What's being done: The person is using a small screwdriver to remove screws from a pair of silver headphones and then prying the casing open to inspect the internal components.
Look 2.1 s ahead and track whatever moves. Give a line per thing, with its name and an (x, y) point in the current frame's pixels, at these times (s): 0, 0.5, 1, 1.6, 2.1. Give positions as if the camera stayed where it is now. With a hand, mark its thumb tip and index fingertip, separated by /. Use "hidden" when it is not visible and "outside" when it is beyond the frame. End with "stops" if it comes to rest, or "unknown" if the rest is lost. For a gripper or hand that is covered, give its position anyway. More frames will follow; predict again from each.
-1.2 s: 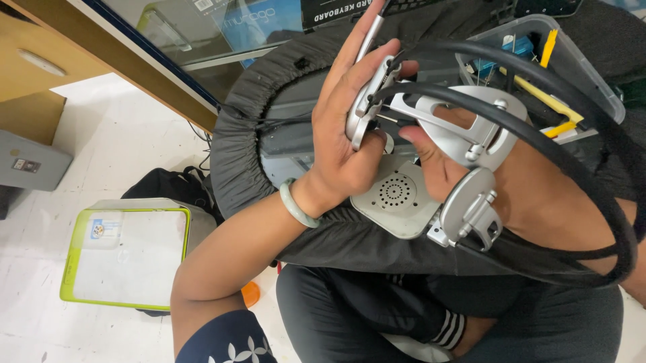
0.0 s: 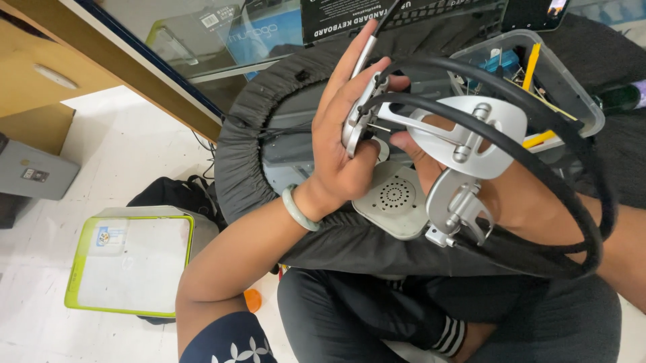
silver headphones with black headband: (459, 156) (455, 156) (448, 154) (454, 162) (452, 176)
left hand: (365, 129)/(385, 69) (373, 133)/(385, 61) (377, 129)/(398, 76) (378, 142)/(392, 72) (372, 132)/(382, 76)
right hand: (419, 147)/(428, 152) (411, 142)/(401, 128) (402, 144)/(402, 136) (411, 142)/(440, 158) (398, 138)/(418, 160)

